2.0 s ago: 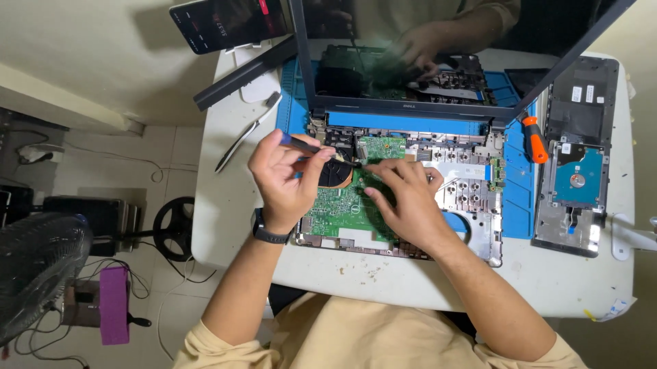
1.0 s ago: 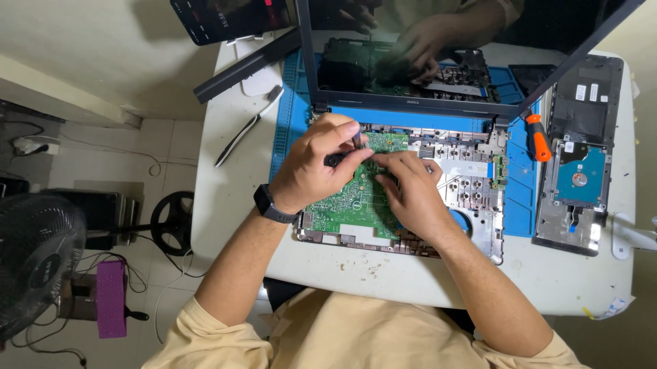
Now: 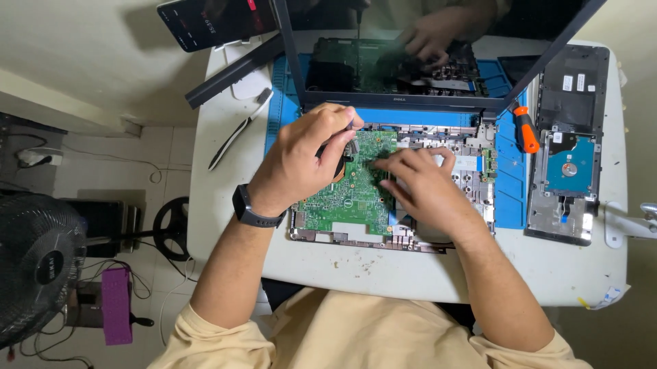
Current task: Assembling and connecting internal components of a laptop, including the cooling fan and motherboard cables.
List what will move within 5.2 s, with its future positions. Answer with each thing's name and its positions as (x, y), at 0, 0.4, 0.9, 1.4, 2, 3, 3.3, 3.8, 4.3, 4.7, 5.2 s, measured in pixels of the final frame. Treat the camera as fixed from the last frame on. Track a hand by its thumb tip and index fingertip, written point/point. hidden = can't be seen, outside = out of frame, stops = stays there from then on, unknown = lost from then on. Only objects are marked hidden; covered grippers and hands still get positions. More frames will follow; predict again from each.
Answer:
precision screwdriver with blue cap: (351, 128) (346, 124) (340, 120) (341, 119) (343, 119) (359, 124) (269, 107) (216, 157) (248, 173) (251, 170) (236, 177)
black display cable with connector: (353, 147) (353, 147) (353, 147) (353, 147) (353, 147) (353, 147) (353, 147) (353, 147) (343, 140) (335, 135) (325, 130)
left hand: (360, 133)/(359, 120) (361, 128)/(360, 117) (352, 127)/(341, 111) (355, 128)/(354, 113) (365, 130)/(340, 107) (364, 126)/(368, 115) (254, 90)/(194, 68) (199, 139)/(173, 105) (293, 149)/(302, 120) (296, 152)/(306, 124) (282, 142)/(289, 121)
right hand: (381, 182)/(377, 170) (335, 219)/(335, 177) (329, 224)/(330, 178) (333, 224)/(333, 177) (337, 221)/(330, 182) (338, 223)/(332, 182) (341, 223)/(334, 186) (368, 178)/(361, 164) (329, 167)/(327, 126) (327, 169)/(331, 124) (343, 159)/(342, 127)

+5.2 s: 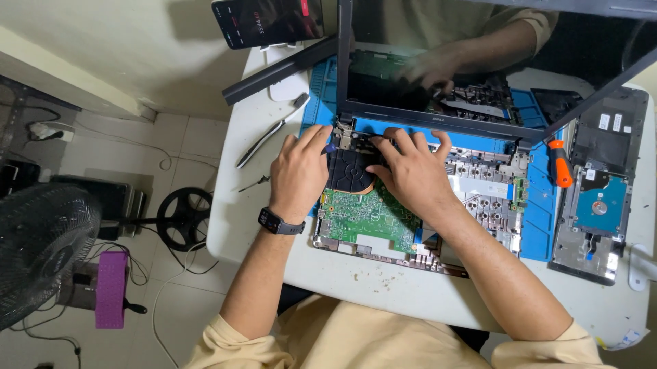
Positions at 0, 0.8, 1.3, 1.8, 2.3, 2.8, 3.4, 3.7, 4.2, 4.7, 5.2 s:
precision screwdriver with blue cap: (269, 178) (267, 192) (277, 169) (275, 172) (280, 160) stops
black display cable with connector: (361, 140) (391, 149) (389, 154) (372, 163) (400, 138) (399, 140) (371, 131) (363, 135) (362, 136) (392, 139) (394, 137)
left hand: (319, 149)/(329, 128) (323, 153)/(325, 135) (322, 144)/(334, 125) (318, 147)/(332, 128) (328, 147)/(347, 130) (330, 148)/(347, 133) (332, 148)/(350, 132) (330, 149)/(350, 132) (333, 148)/(354, 134) (332, 147)/(357, 134) (326, 149)/(356, 133)
right hand: (375, 171)/(379, 140) (395, 159)/(399, 149) (398, 172)/(398, 159) (379, 185)/(376, 168) (413, 150)/(409, 129) (408, 155)/(400, 130) (384, 134)/(378, 123) (375, 139)/(370, 135) (371, 143)/(364, 135) (414, 148)/(401, 143) (402, 140)/(401, 129)

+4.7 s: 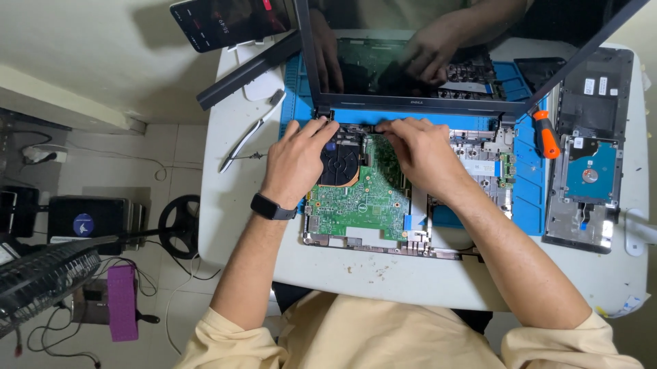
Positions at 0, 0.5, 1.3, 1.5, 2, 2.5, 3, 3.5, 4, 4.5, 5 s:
precision screwdriver with blue cap: (264, 156) (261, 158) (260, 161) (260, 159) (260, 160) (261, 156) (265, 156) (267, 147) (278, 147) stops
black display cable with connector: (370, 128) (372, 126) (355, 127) (357, 125) (348, 137) (347, 130) (342, 130) (359, 123) (358, 129) (353, 130) (370, 130)
left hand: (310, 143)/(334, 127) (305, 145)/(333, 126) (304, 147)/(332, 125) (305, 145)/(332, 125) (302, 147)/(334, 125) (304, 142)/(335, 125) (312, 142)/(334, 124) (326, 131)/(339, 126) (336, 134)/(346, 127) (335, 134)/(347, 126) (336, 133)/(353, 132)
right hand: (391, 135)/(378, 131) (379, 128)/(377, 117) (363, 124)/(358, 118) (367, 116)/(362, 106) (355, 147)/(349, 138) (363, 137)/(350, 127) (350, 137)/(348, 129) (368, 123)/(366, 116) (368, 128)/(362, 122) (363, 138)/(356, 131) (378, 140)/(382, 123)

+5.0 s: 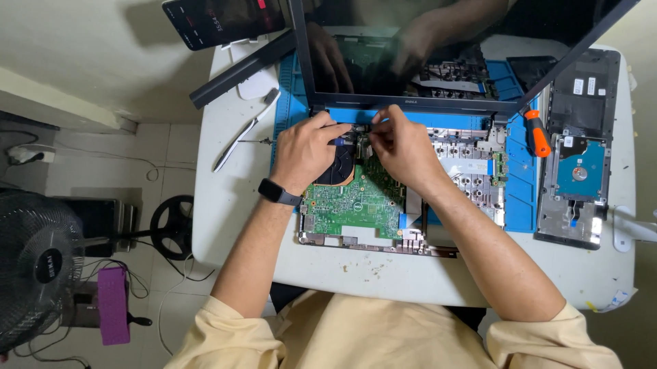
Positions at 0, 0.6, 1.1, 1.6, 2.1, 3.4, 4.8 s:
precision screwdriver with blue cap: (274, 141) (269, 148) (253, 160) (283, 152) (277, 217) stops
black display cable with connector: (365, 129) (361, 145) (358, 149) (361, 154) (357, 151) (365, 147) (354, 149)
left hand: (331, 132)/(348, 131) (332, 146)/(340, 133) (323, 149)/(328, 142) (358, 164)/(360, 151) (366, 180)/(345, 152) (357, 162)/(369, 154) (341, 148)/(348, 152)
right hand: (373, 139)/(377, 123) (364, 158)/(369, 151) (368, 161)/(362, 159) (369, 156)/(362, 154) (365, 162)/(377, 143) (368, 151)/(385, 133) (382, 166)/(365, 153)

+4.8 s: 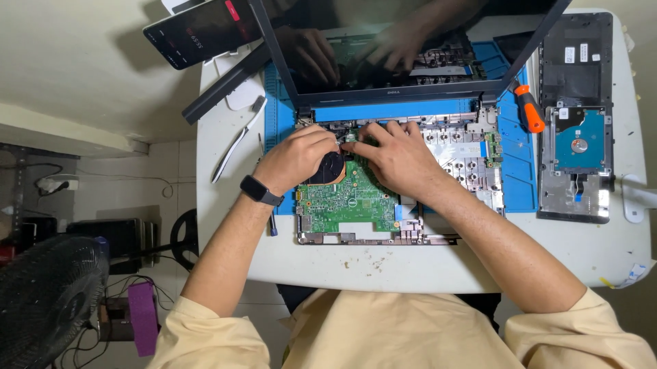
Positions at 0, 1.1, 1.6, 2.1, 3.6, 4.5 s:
left hand: (329, 145)/(336, 148) (327, 142)/(330, 149) (325, 142)/(324, 149) (326, 144)/(329, 152) (344, 153)/(343, 149) (341, 143)/(345, 146)
right hand: (371, 159)/(352, 148) (355, 149)/(352, 143) (345, 155)/(348, 150) (351, 149)/(358, 145) (368, 158)/(370, 151) (365, 161)/(363, 149)

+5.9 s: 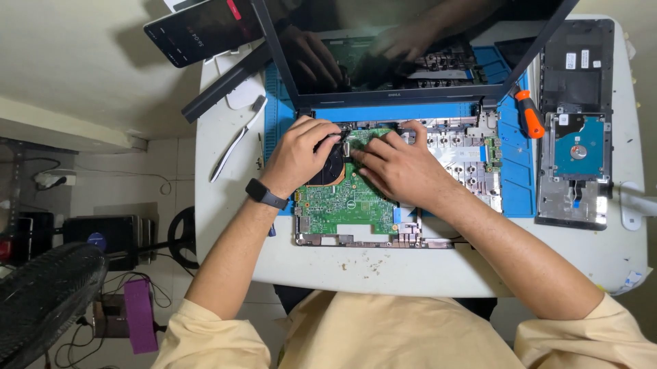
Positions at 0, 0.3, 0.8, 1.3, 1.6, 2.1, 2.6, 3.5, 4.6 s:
left hand: (336, 135)/(341, 129) (336, 123)/(342, 121) (342, 119)/(344, 118) (340, 119)/(348, 122) (343, 119)/(350, 121) (341, 119)/(348, 124) (334, 120)/(343, 126) (315, 126)/(332, 122) (276, 124)/(294, 113)
right hand: (360, 169)/(362, 158) (377, 152)/(355, 130) (371, 156)/(352, 133) (376, 157)/(356, 133) (374, 159)/(354, 135) (371, 154)/(353, 134) (373, 148)/(357, 133) (373, 141)/(357, 129) (364, 143)/(341, 126)

